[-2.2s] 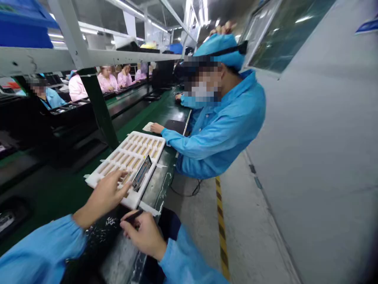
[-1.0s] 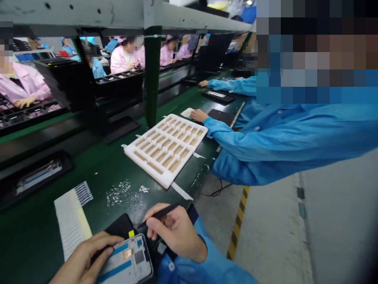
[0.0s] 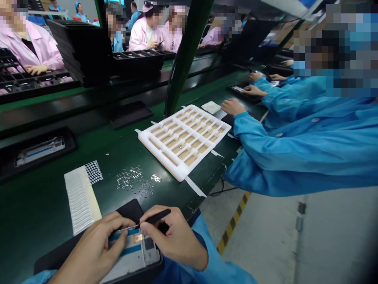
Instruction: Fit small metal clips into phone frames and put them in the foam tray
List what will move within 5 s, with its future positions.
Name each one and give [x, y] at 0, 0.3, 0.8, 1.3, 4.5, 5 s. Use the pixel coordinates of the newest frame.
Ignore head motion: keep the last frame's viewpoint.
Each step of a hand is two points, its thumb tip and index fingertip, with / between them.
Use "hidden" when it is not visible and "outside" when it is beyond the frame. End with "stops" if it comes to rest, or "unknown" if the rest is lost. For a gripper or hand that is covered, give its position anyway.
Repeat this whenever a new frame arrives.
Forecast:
black tweezers: [154, 219] [154, 217] [156, 220] [157, 228] hidden [177, 207]
phone frame with blue strips and yellow tab: [127, 254] [127, 254] [128, 252] [127, 254] [129, 250] [111, 190]
right hand: [142, 224]/[137, 226] [142, 222]/[138, 224] [144, 224]/[139, 226] [143, 231]/[137, 229] [145, 238]/[140, 225] [184, 196]/[167, 205]

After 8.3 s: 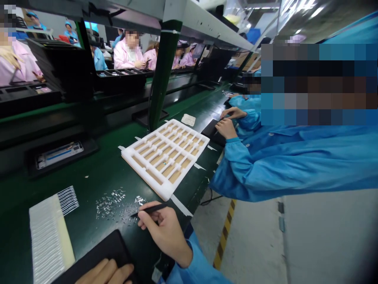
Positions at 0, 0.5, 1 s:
black tweezers: [150, 209] [133, 211] [136, 211]
right hand: [137, 211]/[138, 211] [120, 212]/[126, 217] [121, 215]/[127, 215]

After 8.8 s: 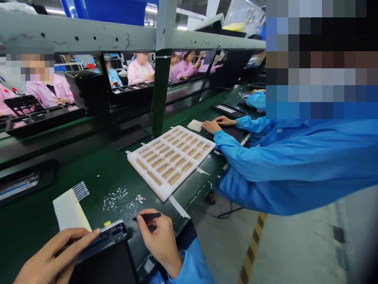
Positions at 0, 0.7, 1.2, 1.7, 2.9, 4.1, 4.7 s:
black tweezers: [148, 216] [145, 217] [136, 234] [125, 236] [126, 240] [121, 254] [141, 234]
phone frame with blue strips and yellow tab: hidden hidden [93, 274] [93, 274] [97, 271] [91, 275] [95, 266]
right hand: [139, 216]/[137, 217] [135, 217]/[135, 217] [123, 238]/[123, 239] [112, 242]/[112, 243] [115, 243]/[109, 243] [113, 253]/[102, 253] [130, 234]/[126, 235]

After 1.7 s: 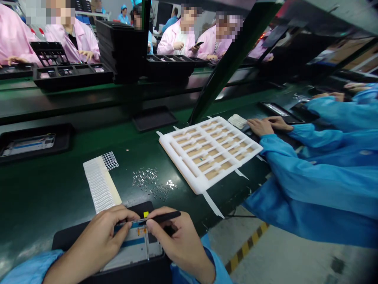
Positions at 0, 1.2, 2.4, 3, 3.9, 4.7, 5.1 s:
black tweezers: [162, 217] [166, 223] [160, 234] [180, 220] [164, 274] [159, 233] [151, 240]
left hand: [132, 222]/[142, 221] [138, 220]/[140, 222] [129, 228]/[133, 225] [112, 170]/[108, 168] [138, 255]/[141, 250] [117, 245]/[131, 230] [122, 242]/[136, 224]
right hand: [148, 220]/[146, 220] [154, 222]/[149, 221] [149, 230]/[141, 228] [167, 217]/[162, 217] [160, 249]/[147, 258] [165, 228]/[149, 226] [155, 226]/[145, 222]

